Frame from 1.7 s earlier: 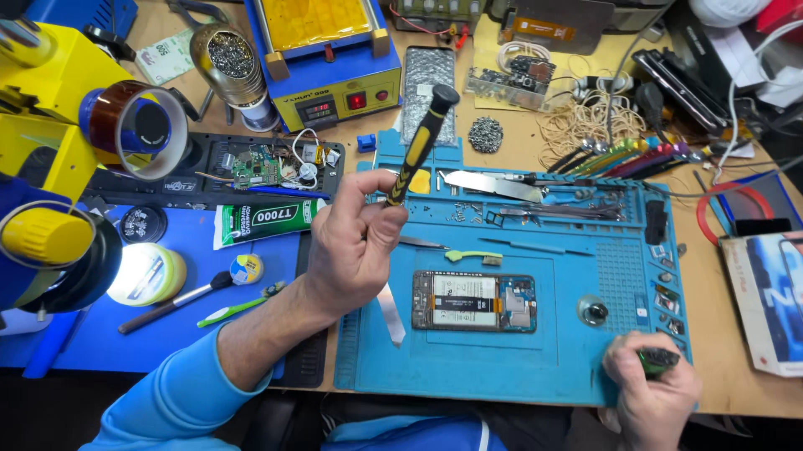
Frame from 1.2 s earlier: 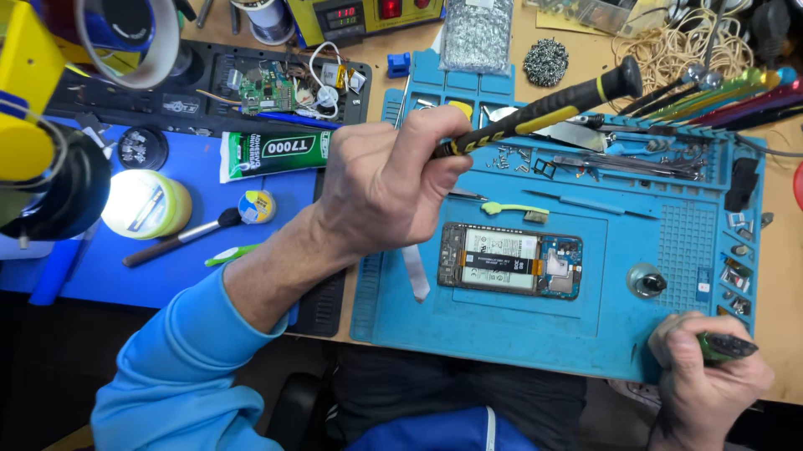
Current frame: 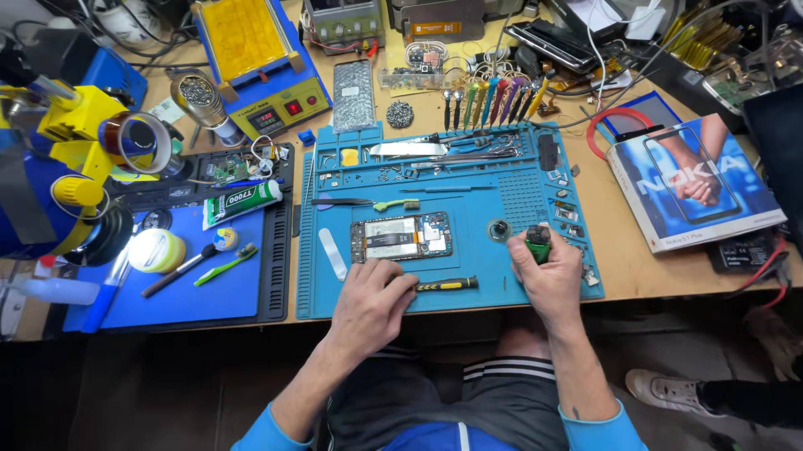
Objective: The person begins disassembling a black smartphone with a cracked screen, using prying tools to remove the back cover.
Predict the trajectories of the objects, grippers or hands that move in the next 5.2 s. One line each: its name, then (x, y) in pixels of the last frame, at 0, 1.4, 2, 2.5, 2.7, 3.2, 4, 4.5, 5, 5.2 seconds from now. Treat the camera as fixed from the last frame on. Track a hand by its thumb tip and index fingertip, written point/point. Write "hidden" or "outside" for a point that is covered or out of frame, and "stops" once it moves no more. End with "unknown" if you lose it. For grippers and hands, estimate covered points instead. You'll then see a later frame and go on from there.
black and yellow screwdriver: (427, 287) (451, 171) (361, 242) (290, 289) (281, 289) (272, 284) (279, 287) (278, 286) (286, 287) (280, 284)
green cylindrical device with black top: (538, 243) (535, 260) (480, 245) (378, 171) (358, 174) (362, 170) (356, 152) (399, 175) (469, 252) (495, 252)
left hand: (414, 295)/(414, 290) (469, 177)/(468, 172) (384, 237)/(388, 246) (315, 277)/(321, 284) (307, 278)/(313, 281) (295, 278)/(304, 280) (303, 276)/(311, 278) (303, 274)/(311, 276) (312, 279)/(318, 278) (303, 284)/(306, 276)
right hand: (510, 244)/(514, 261) (509, 258)/(517, 269) (440, 252)/(445, 239) (372, 188)/(377, 186) (362, 187)/(365, 181) (356, 180)/(366, 175) (361, 166)/(362, 156) (391, 188)/(388, 184) (443, 256)/(447, 265) (470, 255)/(473, 270)

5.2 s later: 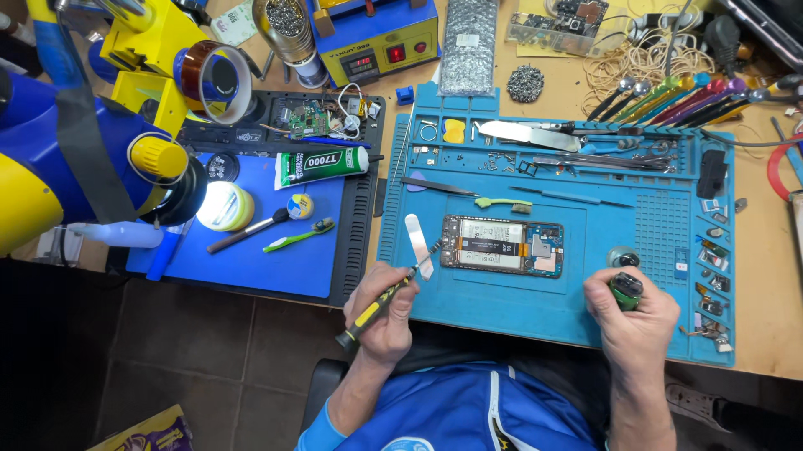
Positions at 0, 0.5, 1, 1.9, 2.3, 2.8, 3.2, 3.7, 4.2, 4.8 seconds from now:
black and yellow screwdriver: (386, 297) (391, 252) (396, 246) stops
green cylindrical device with black top: (625, 291) (605, 289) (604, 290) (622, 303) (621, 304) (617, 302) (615, 301) (617, 301) (627, 298) (660, 284)
black and orange flex cable: (493, 247) (493, 247) (493, 247) (458, 261) (429, 237) (451, 237) (415, 230) (502, 244) stops
left hand: (409, 298)/(410, 285) (391, 260)/(406, 249) (383, 256)/(412, 244) (489, 257)/(488, 229) (436, 236)/(454, 224) (453, 246)/(462, 250) (500, 258)/(512, 231) outside (602, 422)/(621, 418) (528, 287)/(541, 286)
right hand: (589, 284)/(588, 301) (578, 282)/(579, 289) (587, 281)/(588, 291) (590, 287)/(592, 293) (591, 288)/(593, 292) (589, 286)/(590, 290) (585, 286)/(585, 292) (589, 288)/(588, 292) (597, 288)/(596, 290) (645, 275)/(662, 265)

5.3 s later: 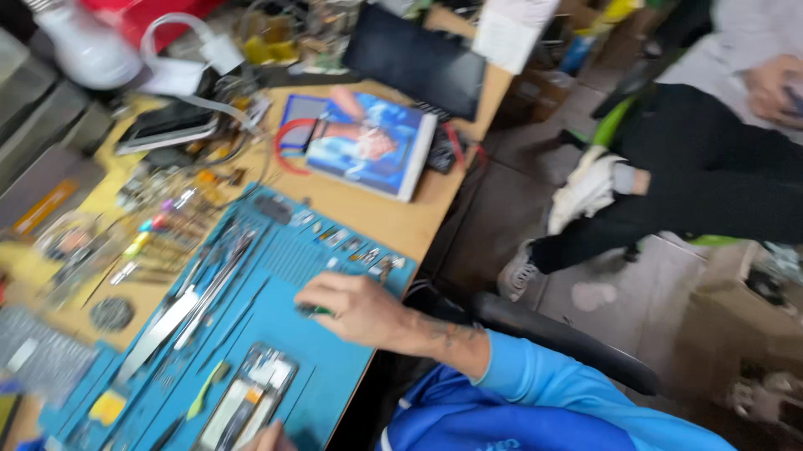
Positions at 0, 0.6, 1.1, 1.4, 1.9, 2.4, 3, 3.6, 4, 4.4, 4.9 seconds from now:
green cylindrical device with black top: (315, 308) (303, 238) outside hidden hidden hidden hidden (286, 148) (303, 157) (299, 163) (302, 167)
right hand: (318, 319)/(299, 307) (305, 252)/(290, 236) outside outside outside outside outside (278, 167)/(283, 167) (297, 176)/(292, 172) (295, 177)/(283, 166) (301, 350)/(280, 328)

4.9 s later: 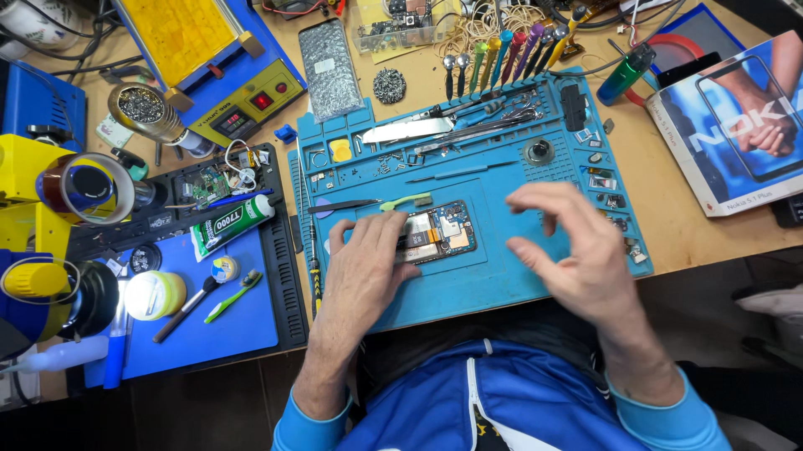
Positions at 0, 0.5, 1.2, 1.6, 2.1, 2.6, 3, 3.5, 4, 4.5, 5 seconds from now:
black smartphone with cracked screen: (420, 236) (426, 241) (428, 237) (431, 238) (431, 238) (432, 236) (437, 231) (600, 249) outside outside outside
left hand: (419, 283)/(405, 222) (421, 281)/(409, 244) (396, 254)/(439, 236) (398, 257)/(438, 240) (402, 257)/(439, 236) (401, 256)/(442, 238) (416, 258)/(438, 217) (602, 301)/(605, 222) (770, 350)/(780, 333) outside outside
right hand: (516, 239)/(520, 207) (517, 241)/(514, 224) (476, 282)/(476, 241) (469, 286)/(463, 242) (479, 275)/(467, 239) (478, 277)/(468, 237) (498, 261)/(486, 227) (660, 311)/(631, 315) outside outside outside

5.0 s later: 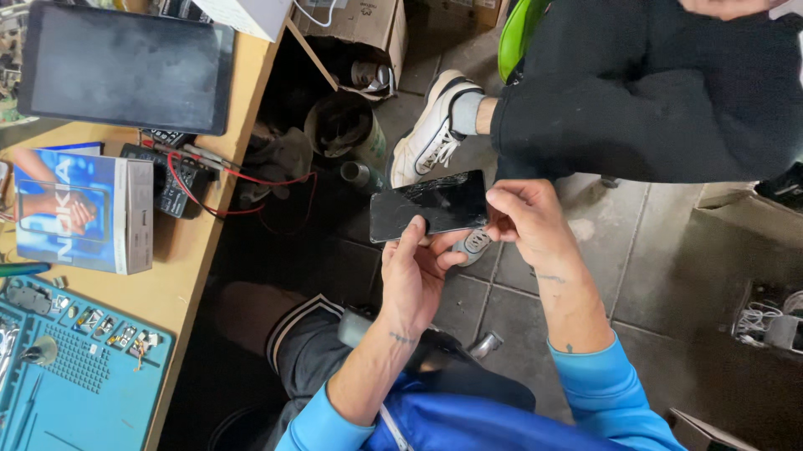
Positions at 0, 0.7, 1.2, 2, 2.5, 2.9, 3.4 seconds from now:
black smartphone with cracked screen: (428, 207) (433, 198) (434, 200) (439, 194) (447, 191) (445, 193) (433, 188)
left hand: (423, 229)/(434, 246) (424, 222)/(437, 219) (421, 219)/(432, 207) (435, 209)/(441, 214) (442, 215)/(438, 230) (449, 207)/(448, 215) (436, 203)/(430, 219)
right hand: (488, 204)/(487, 221) (496, 206)/(493, 225) (502, 210)/(489, 235) (503, 231)/(485, 256) (493, 233)/(488, 248) (502, 234)/(510, 257) (481, 237)/(470, 233)

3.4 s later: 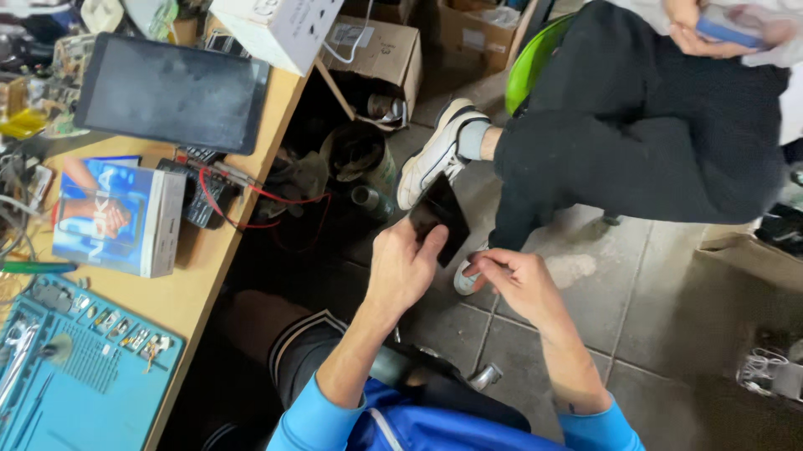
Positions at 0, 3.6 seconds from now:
black smartphone with cracked screen: (439, 219) (109, 402)
right hand: (482, 267)/(472, 263) (81, 405)/(78, 377)

